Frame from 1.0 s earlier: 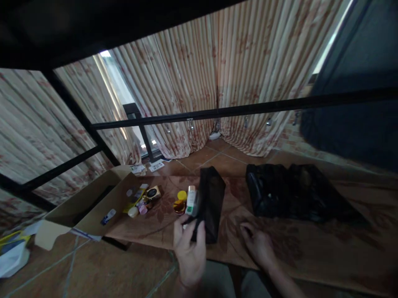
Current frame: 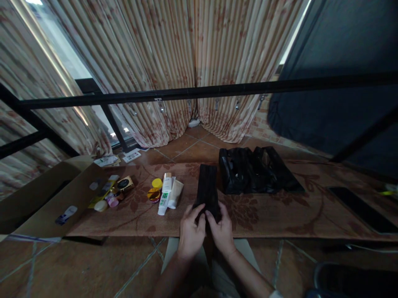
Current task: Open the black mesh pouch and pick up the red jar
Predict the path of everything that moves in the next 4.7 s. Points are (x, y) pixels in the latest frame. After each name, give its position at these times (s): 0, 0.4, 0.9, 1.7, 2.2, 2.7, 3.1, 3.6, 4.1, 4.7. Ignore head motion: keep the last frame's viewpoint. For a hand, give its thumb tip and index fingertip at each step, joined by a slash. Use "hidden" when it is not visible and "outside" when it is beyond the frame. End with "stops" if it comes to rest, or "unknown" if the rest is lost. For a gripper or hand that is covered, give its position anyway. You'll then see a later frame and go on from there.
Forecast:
black mesh pouch: (207, 191) (201, 193) (203, 195) (198, 194) (197, 195) (195, 195) (196, 195) (197, 197) (197, 196) (202, 215)
left hand: (200, 214)/(204, 204) (193, 215)/(195, 207) (204, 228)/(200, 218) (192, 221)/(195, 221) (191, 228)/(191, 228) (193, 226)/(193, 230) (191, 228)/(197, 225) (191, 228)/(197, 223) (188, 224)/(197, 219) (181, 230)/(188, 238)
right hand: (209, 212)/(214, 201) (214, 206)/(224, 192) (216, 209)/(213, 200) (203, 211)/(209, 192) (196, 220)/(202, 199) (196, 216)/(197, 202) (200, 216)/(198, 200) (198, 215)/(202, 201) (211, 199)/(213, 186) (210, 198)/(197, 187)

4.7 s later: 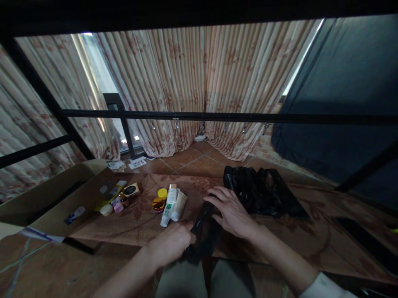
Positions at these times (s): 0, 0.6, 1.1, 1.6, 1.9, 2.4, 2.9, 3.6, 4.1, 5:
black mesh pouch: (206, 229) (216, 203) (208, 209) (207, 198) (210, 205) (206, 199) (207, 196) (205, 198) (207, 199) (208, 199)
left hand: (186, 242)/(192, 251) (196, 221)/(186, 202) (186, 218)/(183, 202) (200, 213)/(201, 199) (192, 216)/(192, 199) (195, 212)/(192, 198) (194, 209)/(196, 195) (191, 214)/(187, 204) (200, 221)/(197, 208) (200, 222)/(202, 227)
right hand: (216, 213)/(204, 200) (225, 210)/(224, 207) (229, 212)/(228, 199) (202, 219)/(193, 217) (205, 224)/(203, 219) (210, 223)/(204, 224) (207, 222)/(205, 218) stops

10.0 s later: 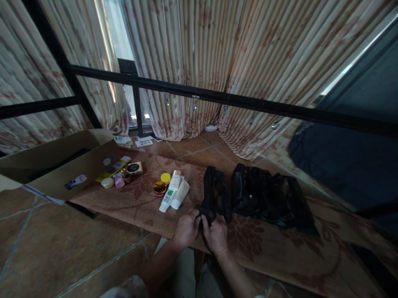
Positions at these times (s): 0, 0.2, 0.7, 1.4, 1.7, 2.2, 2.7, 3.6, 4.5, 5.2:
left hand: (199, 218)/(202, 220) (199, 218)/(201, 221) (199, 219)/(201, 221) (199, 219)/(201, 221) (198, 219)/(201, 221) (199, 220)/(201, 221) (199, 219)/(201, 221) (198, 220)/(201, 221) (200, 215)/(199, 203) (201, 215)/(202, 210)

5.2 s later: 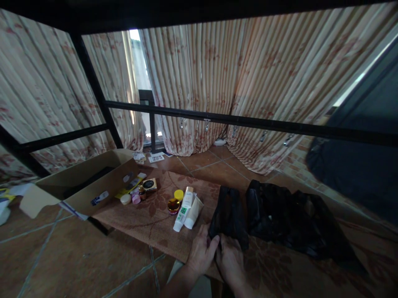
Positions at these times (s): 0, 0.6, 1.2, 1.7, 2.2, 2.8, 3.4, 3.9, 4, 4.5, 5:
left hand: (217, 237)/(218, 230) (215, 235)/(218, 238) (217, 236)/(219, 237) (220, 240)/(219, 230) (221, 241)/(219, 230) (221, 241)/(218, 229) (221, 241)/(219, 233) stops

